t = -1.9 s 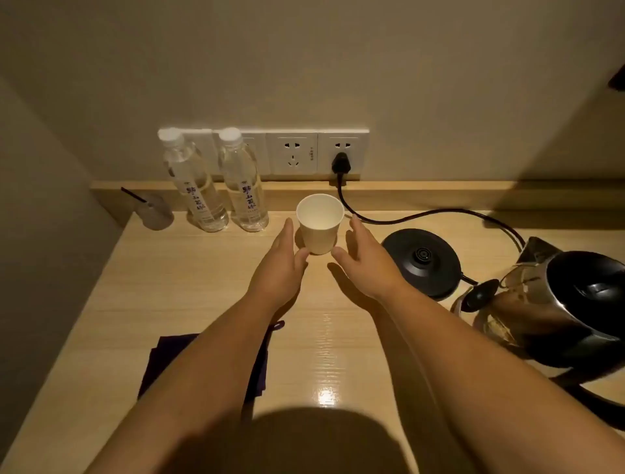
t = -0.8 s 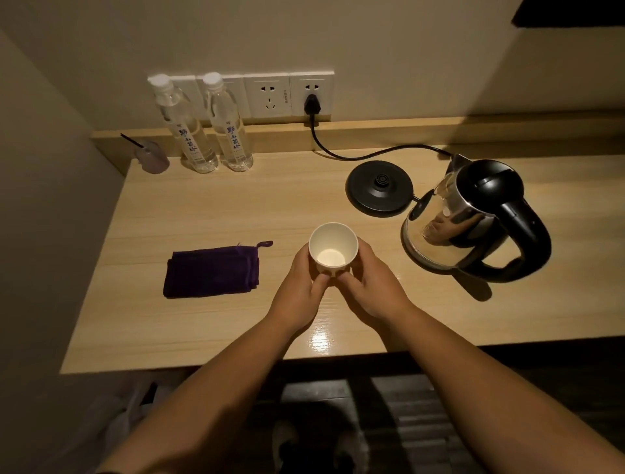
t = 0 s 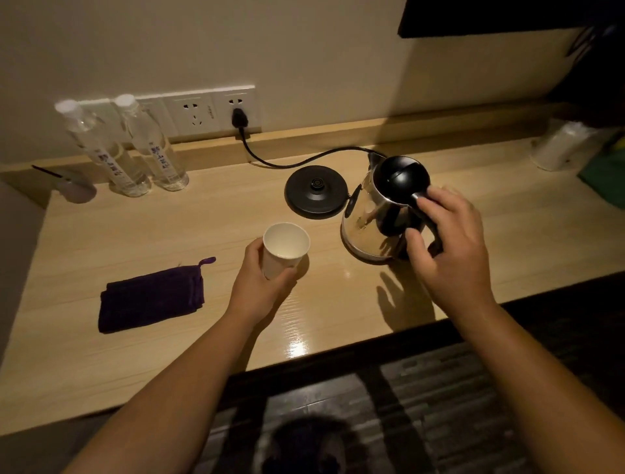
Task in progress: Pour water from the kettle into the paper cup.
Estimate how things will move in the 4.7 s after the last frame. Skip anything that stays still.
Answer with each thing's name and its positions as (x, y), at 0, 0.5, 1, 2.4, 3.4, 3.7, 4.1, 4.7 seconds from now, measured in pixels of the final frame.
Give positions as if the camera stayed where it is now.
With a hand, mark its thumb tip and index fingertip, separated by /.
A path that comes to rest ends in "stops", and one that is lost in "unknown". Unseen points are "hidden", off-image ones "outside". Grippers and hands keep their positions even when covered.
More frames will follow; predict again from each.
steel electric kettle with black handle: (387, 210) (390, 211) (378, 225) (363, 240) (364, 235) stops
right hand: (411, 230)/(420, 196) (418, 232)/(433, 215) (416, 232)/(427, 213) (341, 227)/(343, 201) (329, 222)/(329, 196) (325, 222)/(327, 198) (322, 221)/(327, 198) (319, 220)/(324, 198)

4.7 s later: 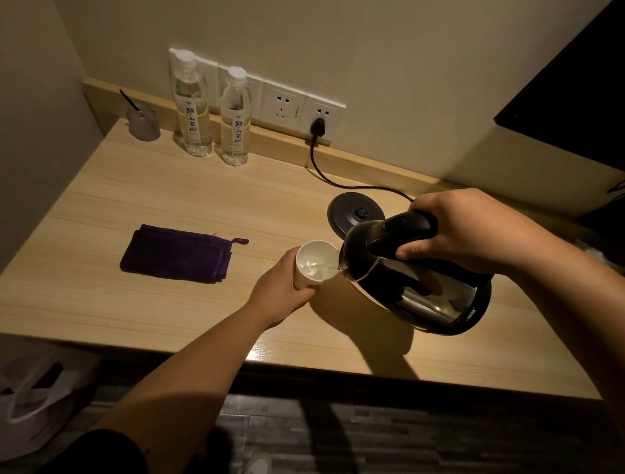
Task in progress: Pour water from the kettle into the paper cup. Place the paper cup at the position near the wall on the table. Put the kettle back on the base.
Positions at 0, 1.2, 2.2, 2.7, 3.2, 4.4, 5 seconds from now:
white paper cup: (316, 265) (317, 264) (316, 264) (319, 265) (294, 191) (290, 169) (290, 169)
steel electric kettle with black handle: (414, 274) (407, 284) (444, 271) stops
left hand: (317, 289)/(303, 245) (325, 287)/(307, 247) (325, 285)/(307, 246) (320, 288)/(316, 243) (293, 212)/(292, 175) (294, 245)/(286, 223) (308, 283)/(299, 255)
right hand: (393, 250)/(404, 232) (451, 290)/(461, 271) (477, 308)/(525, 301) (315, 290)/(334, 250) (289, 211)/(305, 184) (320, 222)/(332, 199) (412, 313)/(410, 295)

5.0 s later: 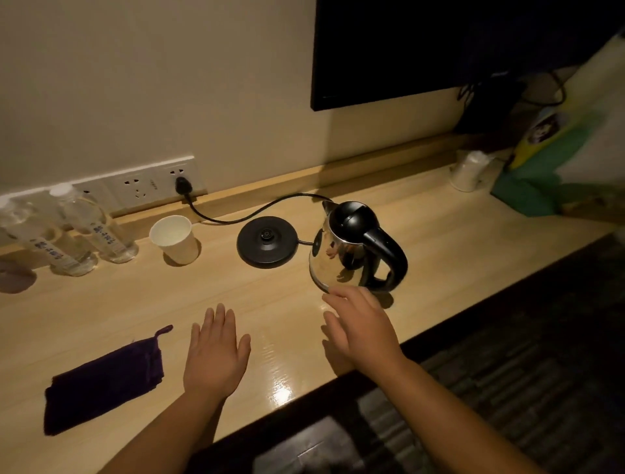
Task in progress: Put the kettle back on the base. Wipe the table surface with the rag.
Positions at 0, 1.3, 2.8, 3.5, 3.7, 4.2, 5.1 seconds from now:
steel electric kettle with black handle: (352, 249) (298, 220) (274, 220) stops
purple rag: (104, 385) (104, 385) (104, 385) (104, 385) (104, 385) (104, 385) (162, 449)
left hand: (244, 331)/(227, 309) (244, 331)/(229, 307) (242, 332)/(227, 305) (238, 337)/(217, 311) (197, 355)/(171, 331) outside outside
right hand: (328, 313)/(323, 296) (318, 224)/(328, 214) (285, 295)/(299, 264) (266, 333)/(269, 302) (217, 345)/(220, 311) (60, 438)/(79, 384) outside

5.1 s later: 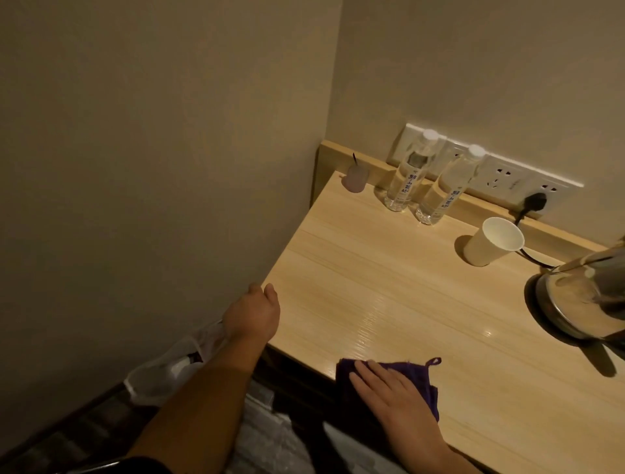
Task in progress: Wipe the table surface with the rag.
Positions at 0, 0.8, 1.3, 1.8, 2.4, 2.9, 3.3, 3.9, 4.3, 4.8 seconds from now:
purple rag: (387, 391) (336, 207) (322, 328) (375, 394) (370, 215) (388, 358) outside (419, 241) (437, 319) (451, 436)
right hand: (374, 425)/(347, 367) (313, 213)/(314, 195) (301, 357)/(290, 326) (386, 360)/(362, 362) (351, 224)/(352, 203) (368, 387)/(360, 350) (411, 444)/(392, 427) (403, 247)/(402, 225) (419, 333)/(415, 304) (466, 463)/(449, 434)

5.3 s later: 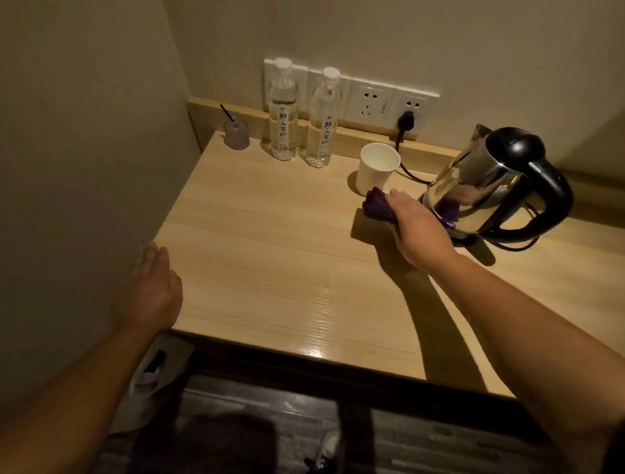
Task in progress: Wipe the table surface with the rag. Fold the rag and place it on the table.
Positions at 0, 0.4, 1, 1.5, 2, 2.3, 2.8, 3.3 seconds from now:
purple rag: (385, 207) (400, 253) outside outside (314, 369) (305, 214) (286, 263) (281, 257)
left hand: (167, 270)/(157, 249) (169, 270)/(158, 249) (183, 293)/(174, 265) outside/(312, 456) (272, 340)/(277, 328) (266, 217)/(276, 209) (221, 303)/(247, 281) (242, 273)/(250, 266)
right hand: (389, 222)/(383, 193) (383, 264)/(375, 236) (397, 460)/(378, 434) outside (352, 375)/(336, 359) (338, 223)/(331, 215) (300, 293)/(299, 279) (296, 280)/(297, 279)

